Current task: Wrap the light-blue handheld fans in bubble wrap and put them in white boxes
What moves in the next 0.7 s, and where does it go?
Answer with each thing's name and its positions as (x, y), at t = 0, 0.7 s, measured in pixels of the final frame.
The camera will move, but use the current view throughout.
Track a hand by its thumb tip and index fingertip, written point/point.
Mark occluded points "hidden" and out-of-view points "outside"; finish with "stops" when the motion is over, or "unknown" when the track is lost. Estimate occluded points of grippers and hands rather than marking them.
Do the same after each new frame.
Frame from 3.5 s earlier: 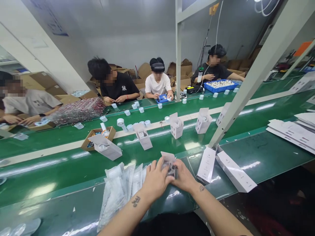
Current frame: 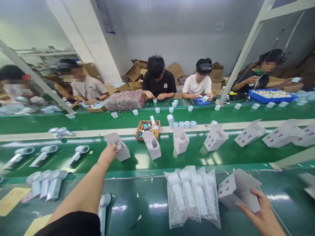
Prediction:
left hand: (116, 151)/(116, 151) (171, 199)/(175, 193)
right hand: (241, 201)/(252, 193) (236, 199)/(242, 185)

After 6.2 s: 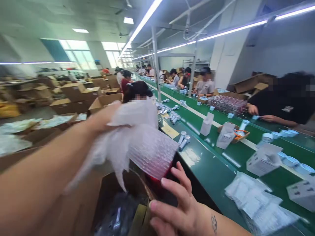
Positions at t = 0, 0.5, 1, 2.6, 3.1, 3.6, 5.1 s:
stack of bubble wrap bags: hidden (209, 161) (204, 155) (203, 147) stops
light-blue handheld fan: (185, 142) (185, 142) (185, 142) hidden (215, 145) (207, 142) hidden
bubble wrap bag: hidden hidden hidden hidden hidden (202, 132) (219, 145)
right hand: (160, 218)/(154, 206) (214, 174)/(220, 167) (210, 170)/(218, 169) (212, 143)/(211, 145) (215, 137)/(214, 142) (209, 139)/(209, 138) unknown

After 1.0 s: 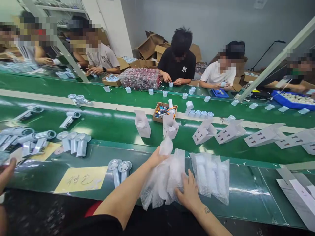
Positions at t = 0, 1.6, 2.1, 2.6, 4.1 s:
stack of bubble wrap bags: (163, 177) (156, 172) stops
light-blue handheld fan: (125, 171) hidden (169, 161) (161, 182) hidden
bubble wrap bag: hidden hidden hidden (144, 161) (179, 172)
right hand: (178, 187)/(182, 173) (167, 170)/(166, 170) (165, 156)/(165, 157) (162, 181)/(158, 165) unknown

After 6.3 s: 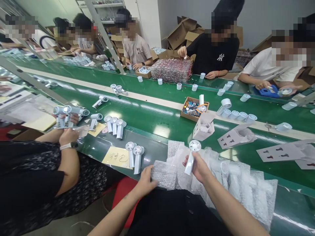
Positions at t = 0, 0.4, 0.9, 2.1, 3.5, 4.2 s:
light-blue handheld fan: (192, 156) (202, 167) (218, 190) (206, 204) (211, 199) (218, 204)
bubble wrap bag: (164, 175) (174, 173) (182, 170) (205, 179) (202, 170) (204, 174)
left hand: (154, 176)/(155, 166) (161, 176)/(172, 173) (172, 164)/(170, 166) (190, 177)/(192, 181) (192, 168)/(192, 170) (202, 192)/(204, 194)
right hand: (190, 150)/(191, 154) (201, 165)/(200, 159) (220, 192)/(210, 181) (202, 193)/(196, 180) (206, 183)/(202, 179) (212, 184)/(210, 178)

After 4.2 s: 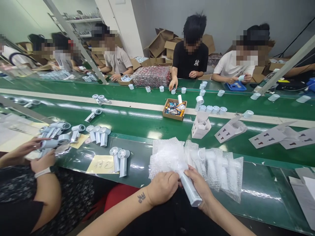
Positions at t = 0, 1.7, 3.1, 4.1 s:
light-blue handheld fan: (188, 185) (247, 172) stops
light-blue handheld fan: (123, 162) (132, 155) (204, 178) (205, 196)
bubble wrap bag: (173, 161) (244, 175) stops
bubble wrap bag: hidden (184, 159) (190, 152) (197, 172)
left hand: (176, 178)/(178, 180) (136, 158)/(136, 160) (186, 153)/(185, 152) (195, 183)/(196, 188)
right hand: (183, 169)/(184, 166) (236, 167)/(240, 168) (199, 168)/(196, 165) (213, 193)/(221, 203)

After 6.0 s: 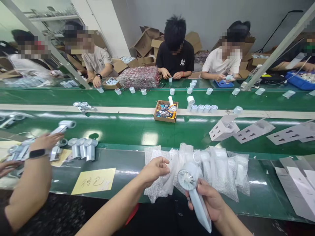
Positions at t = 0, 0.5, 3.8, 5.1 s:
light-blue handheld fan: (195, 195) (204, 185) hidden hidden
light-blue handheld fan: (91, 149) (91, 149) (101, 151) (217, 178)
light-blue handheld fan: (83, 147) (83, 147) (95, 153) (142, 172)
light-blue handheld fan: (75, 147) (75, 147) (85, 151) (135, 168)
bubble wrap bag: (169, 169) (172, 171) (177, 160) hidden
left hand: (170, 171)/(169, 167) (169, 171)/(169, 168) (107, 160)/(103, 160) (179, 166)/(179, 171)
right hand: (196, 188)/(190, 185) (203, 176)/(202, 176) (172, 167)/(173, 162) (205, 168)/(201, 169)

